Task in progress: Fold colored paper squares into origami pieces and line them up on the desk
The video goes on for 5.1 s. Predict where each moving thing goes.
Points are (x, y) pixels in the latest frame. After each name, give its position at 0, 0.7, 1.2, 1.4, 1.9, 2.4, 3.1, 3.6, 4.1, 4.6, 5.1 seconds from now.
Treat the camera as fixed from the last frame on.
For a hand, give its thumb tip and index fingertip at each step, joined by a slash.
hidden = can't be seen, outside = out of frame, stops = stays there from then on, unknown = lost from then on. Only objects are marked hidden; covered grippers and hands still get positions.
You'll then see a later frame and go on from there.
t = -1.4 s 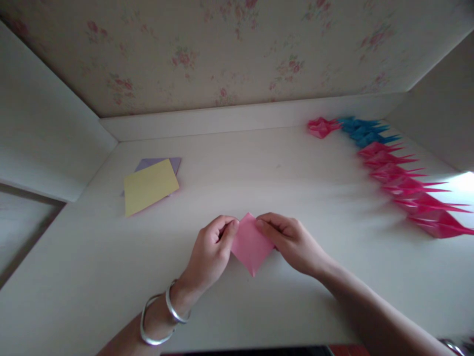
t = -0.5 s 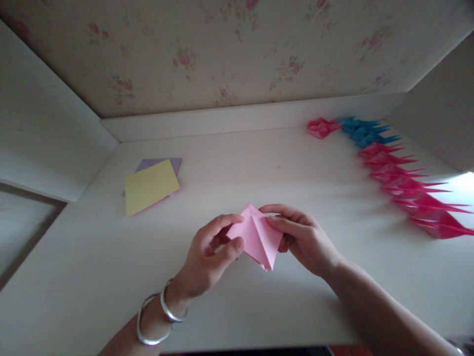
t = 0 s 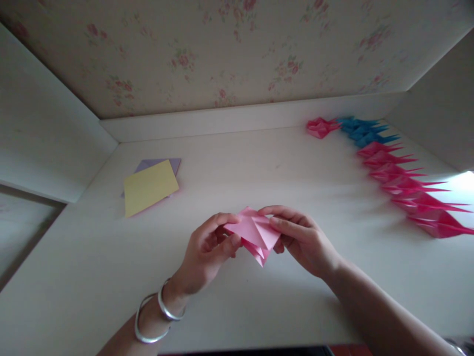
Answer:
pink folded origami paper: (254, 232) (250, 228) (248, 227) (248, 227) (247, 236) (249, 241) stops
left hand: (238, 238)/(239, 224) (241, 237)/(238, 219) (244, 236)/(238, 219) (248, 241)/(243, 218) (250, 250)/(254, 226) (249, 254)/(261, 232) (249, 250)/(260, 238) (253, 246)/(260, 239) (248, 234)/(254, 247) (244, 230)/(253, 238) (244, 227)/(250, 227)
right hand: (269, 218)/(260, 216) (263, 235)/(254, 222) (260, 233)/(251, 220) (261, 226)/(252, 219) (256, 252)/(249, 235) (262, 260)/(252, 241) (269, 240)/(257, 242) (262, 234)/(254, 240) (253, 230)/(254, 247) (257, 223)/(253, 233) (256, 225)/(257, 238)

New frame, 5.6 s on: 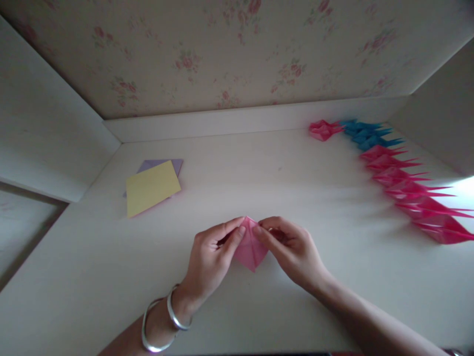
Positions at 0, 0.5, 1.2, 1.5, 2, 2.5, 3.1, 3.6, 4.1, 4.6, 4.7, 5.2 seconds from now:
pink folded origami paper: (250, 245) (253, 255) (261, 252) (259, 256) (255, 256) (245, 246) (246, 247) (255, 236) (257, 240) (247, 231) (246, 231) (255, 286)
left hand: (243, 231)/(248, 219) (251, 236)/(256, 228) (254, 239)/(259, 226) (264, 251)/(262, 238) (259, 244)/(260, 246) (252, 236)/(253, 237) (252, 233)/(251, 233) (231, 223)/(240, 215) (248, 247)/(260, 236) (248, 233)/(248, 245) (249, 234)/(250, 243) (253, 245)/(255, 230)
right hand: (258, 231)/(257, 235) (254, 230)/(251, 244) (261, 222)/(259, 236) (257, 229)/(254, 243) (252, 234)/(248, 234) (251, 237)/(248, 233) (256, 233)/(251, 222) (267, 221)/(266, 223) (263, 224)/(261, 225) (255, 233)/(260, 240) (257, 229)/(260, 240) (254, 256)/(253, 236)

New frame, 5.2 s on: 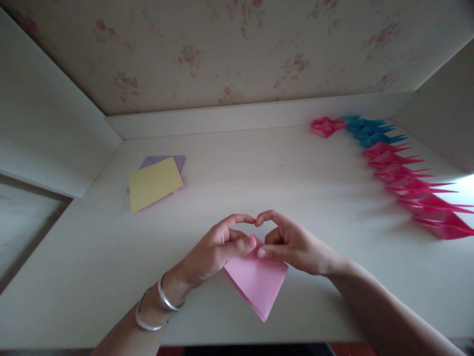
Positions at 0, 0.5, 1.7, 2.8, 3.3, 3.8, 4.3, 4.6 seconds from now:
pink folded origami paper: (257, 277) (247, 233) (254, 216) (255, 222) (254, 226) (259, 231) (262, 235) (256, 240)
left hand: (255, 238)/(257, 224) (236, 218)/(237, 208) (247, 230)/(253, 230) (249, 227)/(249, 208) (249, 230)/(256, 214) (248, 232)/(259, 218) (255, 235)/(257, 219) (258, 234)/(264, 236)
right hand: (257, 249)/(255, 229) (266, 243)/(255, 209) (273, 220)/(269, 231) (263, 224)/(259, 231) (263, 223)/(263, 225) (259, 219)/(255, 216) (261, 219)/(264, 238) (253, 226)/(250, 237)

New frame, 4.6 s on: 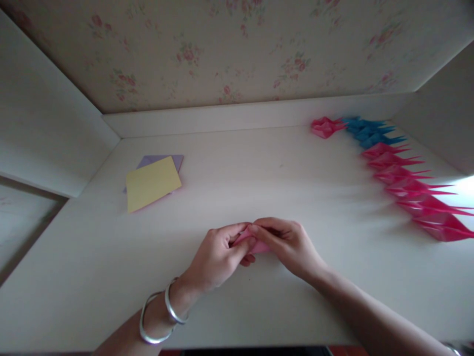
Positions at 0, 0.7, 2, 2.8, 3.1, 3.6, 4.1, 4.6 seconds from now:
pink folded origami paper: (256, 242) (244, 228) (243, 241) (248, 243) (256, 243) (268, 246) (262, 238) (258, 229)
left hand: (258, 237)/(263, 238) (247, 225)/(250, 232) (242, 221)/(241, 237) (245, 222)/(245, 236) (249, 226)/(239, 246) (259, 239)/(255, 259) (253, 233)/(249, 254) (248, 226)/(243, 249)
right hand: (252, 228)/(250, 239) (254, 224)/(255, 227) (248, 235)/(252, 267) (249, 235)/(266, 276) (254, 233)/(273, 266) (272, 212)/(278, 239) (259, 221)/(269, 248) (255, 225)/(270, 256)

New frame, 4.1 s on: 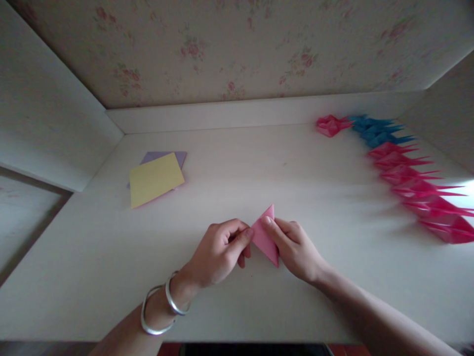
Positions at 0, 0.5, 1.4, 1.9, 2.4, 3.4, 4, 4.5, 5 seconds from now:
pink folded origami paper: (265, 235) (261, 226) (250, 215) (243, 207) (249, 211) (253, 229) (252, 232) (253, 235) (254, 240)
left hand: (256, 230)/(251, 250) (251, 223)/(246, 245) (239, 214)/(238, 232) (232, 208)/(230, 223) (238, 213)/(237, 229) (254, 234)/(257, 209) (256, 236)/(260, 218) (255, 240)/(258, 219) (256, 232)/(261, 221)
right hand: (262, 218)/(272, 245) (257, 222)/(272, 254) (253, 236)/(272, 268) (265, 231)/(273, 258) (255, 231)/(262, 257) (254, 260)/(267, 276) (254, 249)/(259, 261) (257, 244)/(262, 258) (257, 251)/(263, 262)

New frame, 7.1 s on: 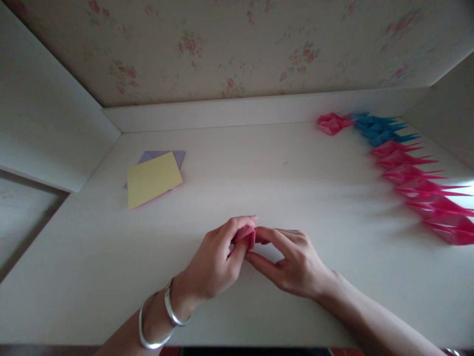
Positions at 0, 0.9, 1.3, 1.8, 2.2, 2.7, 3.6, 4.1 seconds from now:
pink folded origami paper: (247, 237) (263, 243) (269, 247) (256, 240) (257, 237) (259, 232) (265, 216) (265, 224)
left hand: (249, 237)/(257, 220) (257, 228)/(261, 225) (262, 235)/(261, 233) (251, 225)/(248, 228) (252, 222)/(256, 227) (253, 229)/(251, 212) (252, 241)/(257, 222) (251, 238)/(259, 230)
right hand: (251, 254)/(249, 238) (268, 243)/(258, 239) (268, 236)/(262, 233) (259, 228)/(259, 242) (263, 225)/(271, 247) (268, 218)/(274, 249) (270, 224)/(262, 226) (267, 232)/(257, 207)

